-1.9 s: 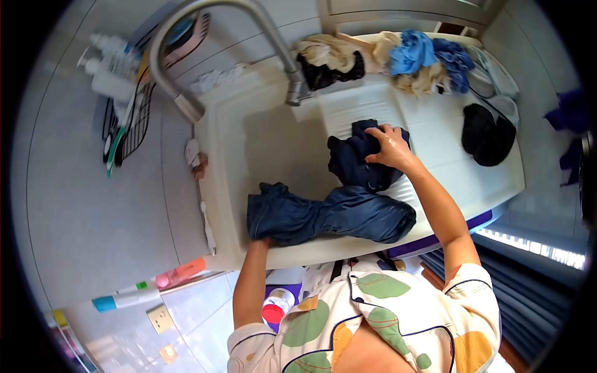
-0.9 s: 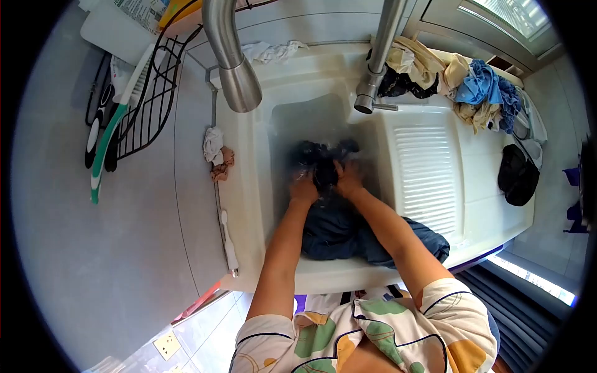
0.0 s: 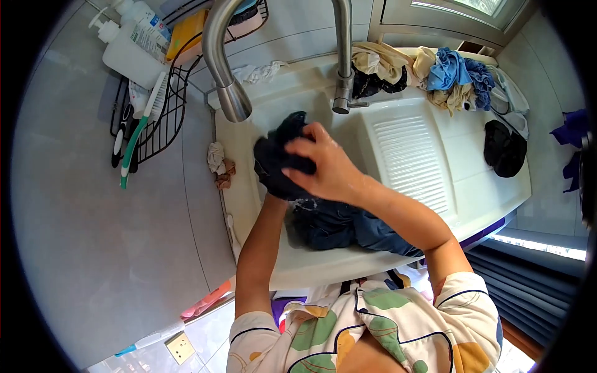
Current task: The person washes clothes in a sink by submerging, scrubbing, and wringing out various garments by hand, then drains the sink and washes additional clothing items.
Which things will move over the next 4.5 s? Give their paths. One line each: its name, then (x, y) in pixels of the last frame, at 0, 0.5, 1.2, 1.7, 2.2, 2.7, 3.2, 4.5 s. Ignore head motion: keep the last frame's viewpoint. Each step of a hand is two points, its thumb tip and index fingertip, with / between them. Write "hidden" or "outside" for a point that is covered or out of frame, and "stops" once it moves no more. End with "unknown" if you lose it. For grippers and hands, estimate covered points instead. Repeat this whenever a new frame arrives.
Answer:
dark navy garment: (283, 160) (303, 174) (315, 165) (318, 182) (288, 127) (312, 170) (322, 163) (303, 157)
left hand: (272, 145)/(296, 128) (297, 155)/(304, 150) (305, 184)/(292, 173) (290, 179)/(286, 184) (179, 143)/(189, 134) (297, 197)/(286, 181) (301, 195)/(297, 185) (289, 185)/(307, 189)
right hand: (293, 172)/(292, 150) (318, 179)/(322, 169) (331, 180)/(328, 162) (335, 181)/(335, 169) (384, 75)/(371, 67) (327, 162)/(324, 147) (318, 173)/(322, 164) (308, 177)/(287, 149)

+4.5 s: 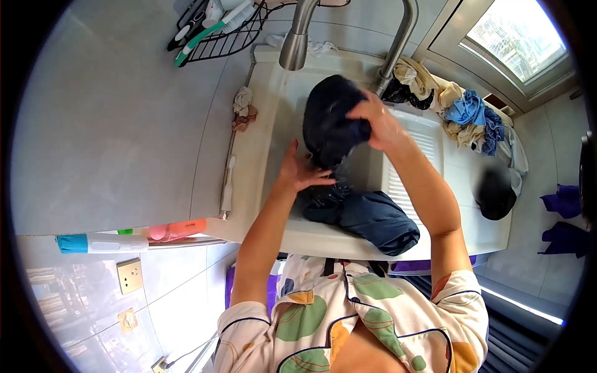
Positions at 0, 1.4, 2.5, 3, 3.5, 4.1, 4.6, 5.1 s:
dark navy garment: (333, 119) (366, 139) (484, 161) (480, 164) stops
blue jeans: (362, 216) (362, 216) (365, 212) (336, 140) (318, 138) (320, 140) (318, 167) (316, 166)
left hand: (306, 144)/(317, 157) (362, 128)/(365, 115) (367, 227)/(379, 205) (340, 124)/(330, 105) (308, 185)/(305, 177) (306, 188)/(300, 179) (320, 187)/(317, 172) (294, 173)/(291, 173)
right hand: (348, 121)/(338, 96) (366, 121)/(346, 117) (499, 181)/(491, 170) (329, 180)/(334, 151) (321, 180)/(324, 150) (329, 197)/(330, 184) (329, 139)/(320, 146) (335, 185)/(328, 166)

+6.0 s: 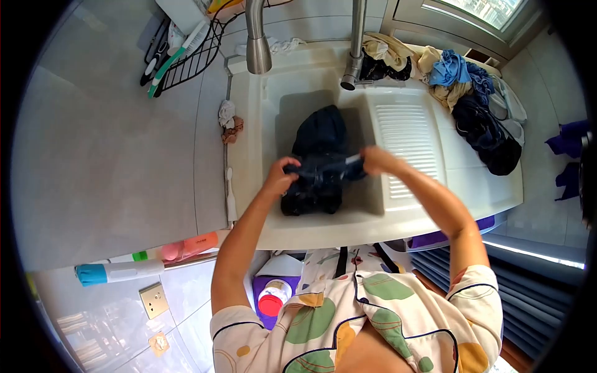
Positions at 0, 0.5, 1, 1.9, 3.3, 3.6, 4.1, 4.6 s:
blue jeans: (319, 163) (317, 147) (313, 109) (316, 173) (312, 153) (320, 150) (320, 100) (281, 51)

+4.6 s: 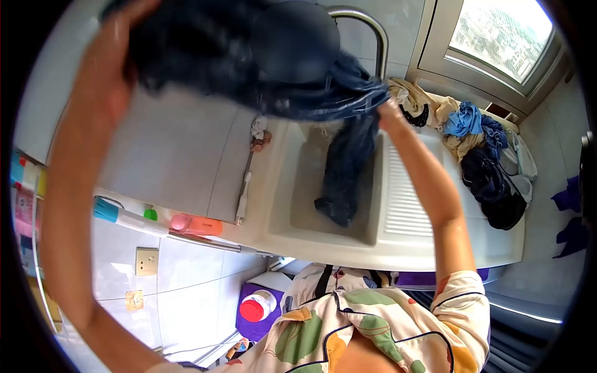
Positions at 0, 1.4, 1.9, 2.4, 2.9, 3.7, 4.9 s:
blue jeans: (303, 84) (361, 134) (351, 150) (343, 167) (358, 192) (469, 189) (465, 185)
black garment: (505, 211) (505, 211) (505, 211) (505, 211) (505, 211) (505, 211) (353, 173)
left hand: outside/(168, 6) (331, 118)/(352, 115) (327, 144)/(345, 141) (311, 171)/(338, 174) (356, 172)/(360, 174) (475, 180)/(472, 177) (300, 185)/(300, 181)
right hand: (369, 86)/(364, 86) (376, 152)/(376, 141) (339, 145)/(338, 139) (348, 128)/(340, 123) (334, 150)/(343, 153) (490, 204)/(510, 182) (363, 163)/(363, 145)

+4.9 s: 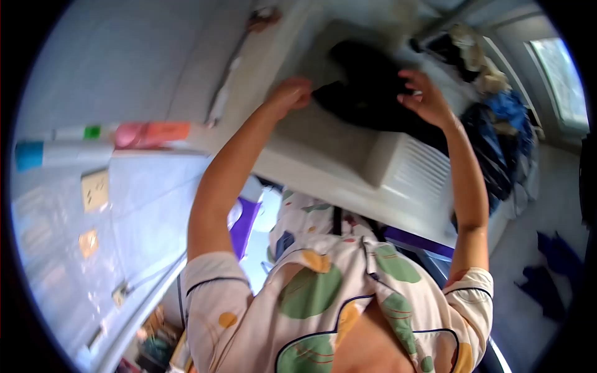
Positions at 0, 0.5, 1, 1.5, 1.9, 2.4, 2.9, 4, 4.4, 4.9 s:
black garment: (378, 93) (376, 112) (370, 95) (367, 112) (360, 110) (365, 84) (375, 70) (341, 79) (394, 51) (337, 93)
left hand: (308, 87)/(308, 82) (348, 101)/(357, 86) (334, 90)/(336, 73) (307, 104)/(309, 96) (307, 114)/(308, 105) (334, 41)/(326, 35) (287, 45)/(293, 40) outside (467, 5)/outside (319, 93)/(322, 76)
right hand: (407, 92)/(412, 70) (505, 164)/(511, 165) (422, 49)/(428, 38) (345, 92)/(358, 75) (332, 117)/(325, 103) (430, 71)/(431, 64) (484, 41)/(482, 37) (363, 94)/(365, 88) (460, 4)/outside (340, 106)/(343, 77)

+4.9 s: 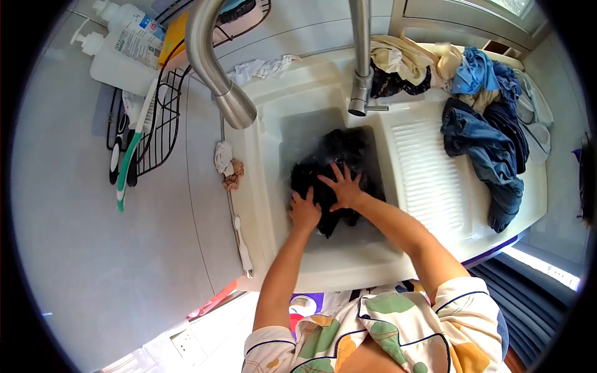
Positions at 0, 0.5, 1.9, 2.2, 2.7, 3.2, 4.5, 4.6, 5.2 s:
black garment: (331, 182) (341, 172) (270, 152) (472, 182) (424, 185) (421, 177) (332, 168) (330, 169) (285, 193)
right hand: (335, 203)/(322, 177) (334, 198)/(329, 190) (364, 136)/(362, 137) (468, 97)/(451, 92) (428, 179)/(439, 148) (424, 188)/(421, 168) (354, 196)/(352, 183) (348, 195)/(344, 180) (332, 167)/(322, 146)

